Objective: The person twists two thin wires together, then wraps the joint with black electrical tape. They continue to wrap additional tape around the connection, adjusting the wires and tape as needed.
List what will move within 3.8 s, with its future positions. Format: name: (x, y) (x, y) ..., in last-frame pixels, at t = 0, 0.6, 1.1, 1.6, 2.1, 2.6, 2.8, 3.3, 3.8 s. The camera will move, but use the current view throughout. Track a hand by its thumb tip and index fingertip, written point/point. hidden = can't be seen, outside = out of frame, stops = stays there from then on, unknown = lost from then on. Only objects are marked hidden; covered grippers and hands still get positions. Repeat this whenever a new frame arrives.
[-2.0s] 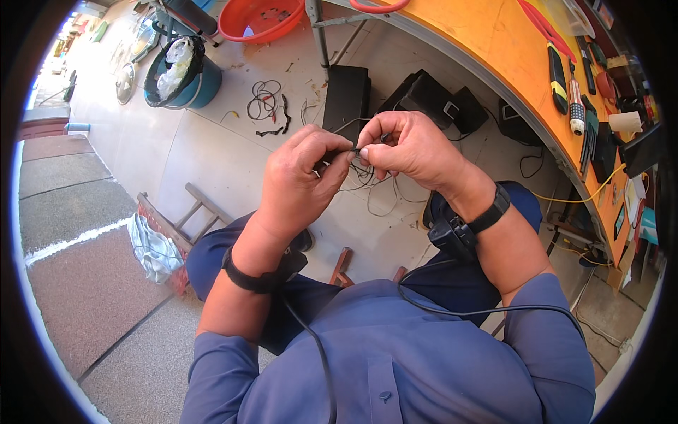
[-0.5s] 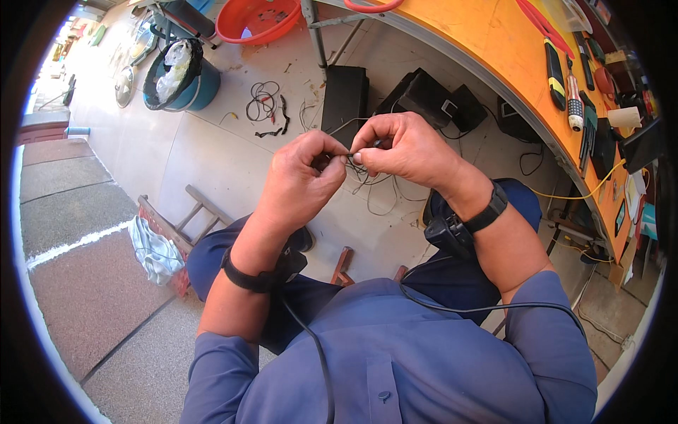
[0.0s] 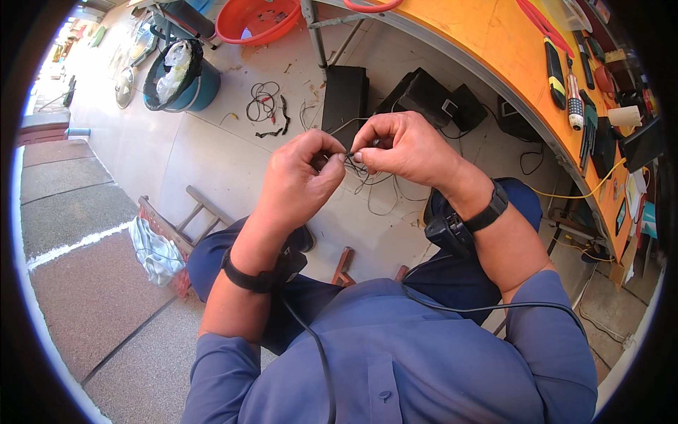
left hand: (337, 162)/(336, 156) (337, 163)/(336, 159) (343, 157)/(336, 156) (347, 163)/(347, 154) (347, 153)/(342, 145) (350, 159)/(350, 167) (346, 164)/(345, 149) (345, 155)/(349, 162) (353, 166)/(349, 157)

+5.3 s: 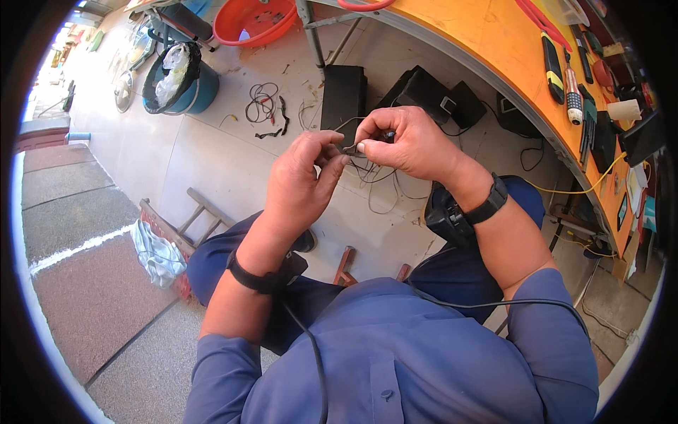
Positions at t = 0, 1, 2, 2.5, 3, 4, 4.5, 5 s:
left hand: (347, 158)/(340, 143) (336, 151)/(340, 143) (345, 156)/(341, 149) (342, 159)/(341, 150) (343, 160)/(340, 154) (346, 161)/(346, 155) (347, 164)/(340, 157) (346, 162)/(344, 169)
right hand: (363, 148)/(361, 147) (360, 146)/(359, 152) (357, 152)/(357, 156) (360, 153)/(358, 151) (358, 156)/(357, 152) (357, 161)/(356, 163) (361, 160)/(359, 155) (359, 164)/(359, 157)

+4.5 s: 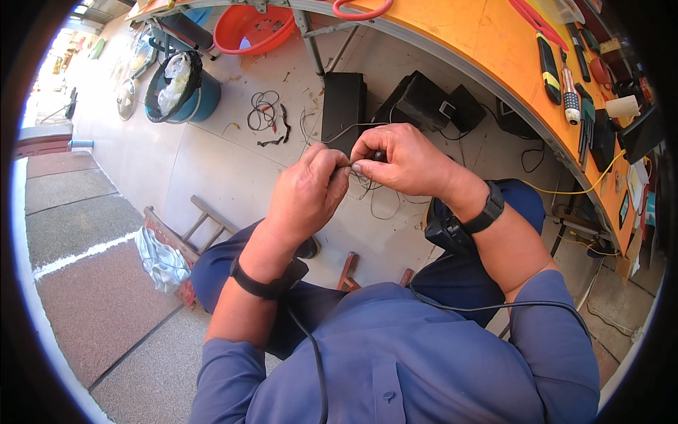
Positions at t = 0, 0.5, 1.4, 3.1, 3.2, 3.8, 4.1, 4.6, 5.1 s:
thin black wires: (354, 171) (351, 171) (352, 170) (349, 167) (349, 166) (361, 146) (368, 135) (364, 129) (358, 134)
black electrical tape roll: hidden hidden hidden outside outside outside outside (299, 87) (328, 131)
left hand: (347, 171)/(340, 165) (346, 169)/(345, 176) (343, 169)/(341, 163) (341, 163)/(339, 165) (341, 163)/(339, 164) (288, 7)/outside outside (289, 98)/(279, 88) (328, 140)/(318, 124)
right hand: (360, 167)/(359, 162) (359, 171)/(358, 164) (355, 163)/(354, 162) (353, 163)/(352, 158) (352, 163)/(352, 160) (363, 140)/(361, 139) (371, 132)/(367, 130) (370, 121)/(365, 122) (363, 123)/(352, 115)

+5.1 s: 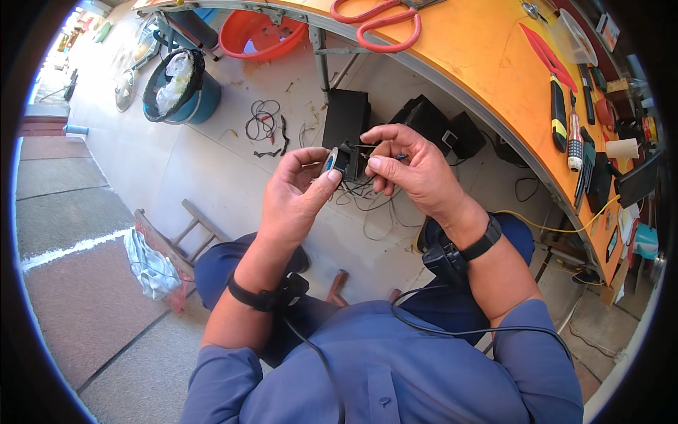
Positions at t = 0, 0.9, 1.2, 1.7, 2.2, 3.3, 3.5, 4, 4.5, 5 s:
black electrical tape roll: (337, 163) (342, 166) (344, 166) (346, 168) (346, 168) (352, 175) (353, 175) (347, 180) (345, 182) (354, 200)
left hand: (336, 172)/(325, 152) (339, 176)/(330, 155) (341, 177)/(332, 157) (344, 179)/(334, 158) (344, 179)/(332, 155) (353, 188)/(346, 176) (348, 184)/(348, 183) (353, 195)/(345, 184) (355, 200)/(345, 180) (356, 213)/(357, 176)
right hand: (374, 159)/(363, 149) (374, 157)/(362, 153) (375, 158)/(365, 149) (377, 151)/(370, 153) (376, 152)/(365, 147) (367, 162)/(362, 157) (368, 164)/(361, 160) (368, 163)/(362, 164) (371, 170)/(369, 165) (371, 170)/(373, 164)

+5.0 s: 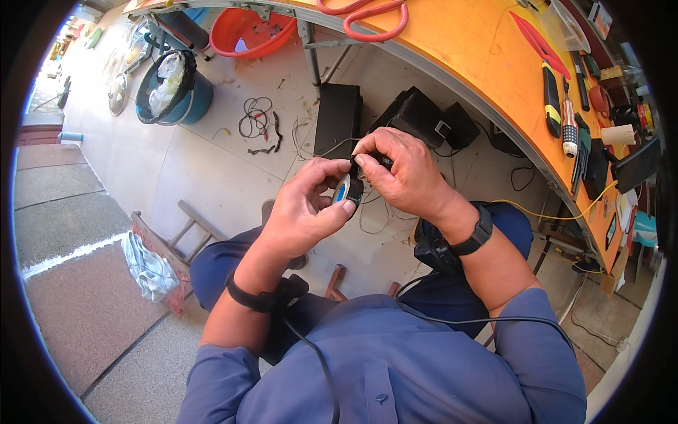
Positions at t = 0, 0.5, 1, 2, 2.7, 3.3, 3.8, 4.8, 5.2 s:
thin black wires: (357, 160) (353, 160) (345, 156) (347, 188) (347, 179) (357, 178) (361, 174) (349, 184) (349, 187)
black electrical tape roll: (346, 191) (344, 194) (342, 182) (347, 148) (344, 157) (343, 166) (344, 178) (341, 152) (341, 155)
left hand: (349, 204)/(349, 167) (335, 190)/(345, 161) (317, 172)/(343, 159) (340, 177)/(335, 176) (338, 170)/(334, 172) (349, 180)/(343, 160) (353, 185)/(347, 161) (334, 181)/(344, 159) (333, 178)/(340, 156)
right hand: (362, 160)/(365, 154) (364, 167)/(359, 157) (358, 198)/(348, 157) (364, 141)/(349, 177) (351, 178)/(356, 168) (361, 174)/(365, 167) (359, 165)/(353, 162) (354, 175)/(352, 179) (350, 181)/(352, 187)

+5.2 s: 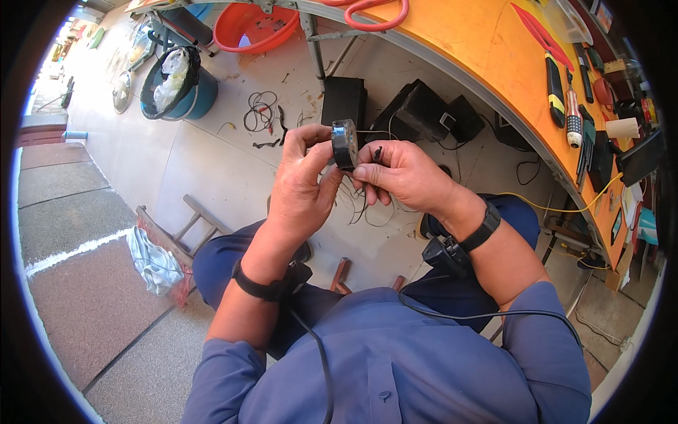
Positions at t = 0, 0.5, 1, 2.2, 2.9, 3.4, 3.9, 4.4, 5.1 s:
thin black wires: (353, 176) (354, 175) (356, 173) (350, 175) (353, 165) (357, 162) (358, 160) (356, 156) (357, 153)
black electrical tape roll: (344, 144) (334, 158) (333, 168) (344, 159) (344, 151) (341, 161) (335, 174) (340, 177) (348, 173)
left hand: (337, 167)/(344, 144) (337, 174)/(329, 166) (344, 179)/(323, 160) (341, 171)/(336, 163) (338, 167)/(345, 157) (343, 173)/(345, 152) (351, 183)/(347, 158) (359, 183)/(348, 160) (363, 183)/(351, 159)
right hand: (354, 170)/(357, 176) (355, 170)/(360, 170) (359, 168)/(351, 156) (356, 170)/(362, 164) (353, 160)/(352, 162) (358, 154)/(357, 160) (361, 159)/(360, 162) (364, 159)/(366, 152) (365, 158)/(366, 148)

